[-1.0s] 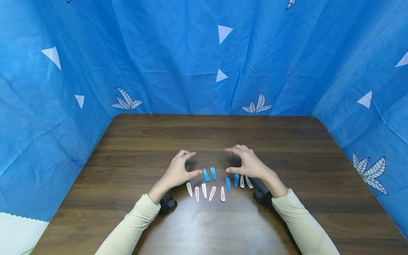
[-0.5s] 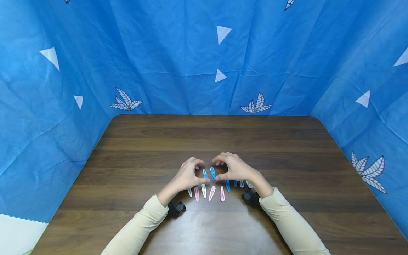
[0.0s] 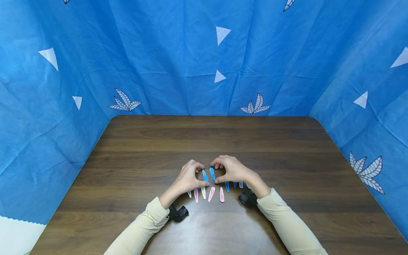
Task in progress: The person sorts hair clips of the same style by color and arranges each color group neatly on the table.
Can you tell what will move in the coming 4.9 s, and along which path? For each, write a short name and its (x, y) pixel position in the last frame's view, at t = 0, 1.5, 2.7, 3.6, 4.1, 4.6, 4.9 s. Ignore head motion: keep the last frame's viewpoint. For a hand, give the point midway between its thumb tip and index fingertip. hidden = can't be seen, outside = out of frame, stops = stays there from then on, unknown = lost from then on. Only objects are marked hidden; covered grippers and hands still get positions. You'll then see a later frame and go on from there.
blue snap hair clip: (205, 176) (192, 145) stops
blue snap hair clip: (212, 174) (206, 143) (199, 145) stops
left hand: (206, 178) (192, 144) stops
right hand: (213, 175) (206, 145) (198, 145) (208, 146) (226, 172) (227, 186) (226, 188)

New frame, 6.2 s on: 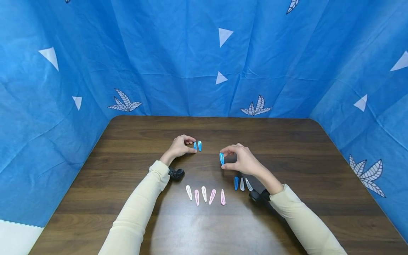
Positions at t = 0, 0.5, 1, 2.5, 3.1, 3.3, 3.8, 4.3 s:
blue snap hair clip: (222, 159) (212, 144) (208, 143) (205, 146) stops
right hand: (221, 161) (211, 146) (206, 144) (207, 145) (230, 166) (233, 176) (236, 185) (236, 187)

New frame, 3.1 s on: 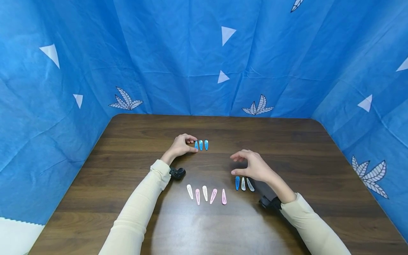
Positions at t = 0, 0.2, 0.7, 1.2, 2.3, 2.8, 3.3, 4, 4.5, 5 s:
blue snap hair clip: (238, 183) (238, 183) (237, 183) (237, 183) (226, 151) (217, 141) (212, 144) stops
right hand: (232, 166) (235, 176) (238, 185) (237, 187) (226, 152) (216, 142) (211, 145) (211, 147) (211, 146) (216, 154)

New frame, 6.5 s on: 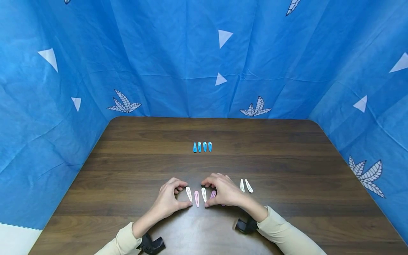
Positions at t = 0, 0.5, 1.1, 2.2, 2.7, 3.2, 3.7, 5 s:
white snap hair clip: (189, 193) (189, 194) (190, 185) (194, 159) stops
white snap hair clip: (204, 195) (204, 194) (205, 184) (201, 158) stops
left hand: (189, 197) (190, 197) (191, 188) (194, 161) stops
right hand: (202, 198) (202, 199) (203, 187) (199, 161) (197, 161) (198, 161) (201, 160) (249, 186)

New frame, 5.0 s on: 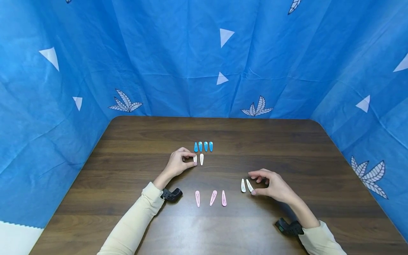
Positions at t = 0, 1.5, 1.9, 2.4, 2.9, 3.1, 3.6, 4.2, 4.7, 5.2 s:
white snap hair clip: (249, 186) (248, 179) (232, 162) (213, 156) (207, 158) stops
right hand: (250, 186) (246, 181) (231, 164) (212, 158) (206, 160) (205, 161) (205, 161) (219, 158) (243, 173) (243, 187)

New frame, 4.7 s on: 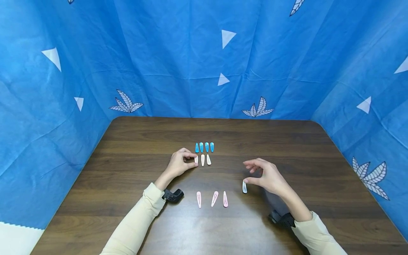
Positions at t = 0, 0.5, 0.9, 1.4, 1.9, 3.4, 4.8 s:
white snap hair clip: (244, 187) (244, 186) (244, 186) (244, 184) (233, 162) (213, 159) (214, 159)
right hand: (244, 174) (244, 188) (244, 190) (244, 187) (232, 164) (212, 161) (221, 188)

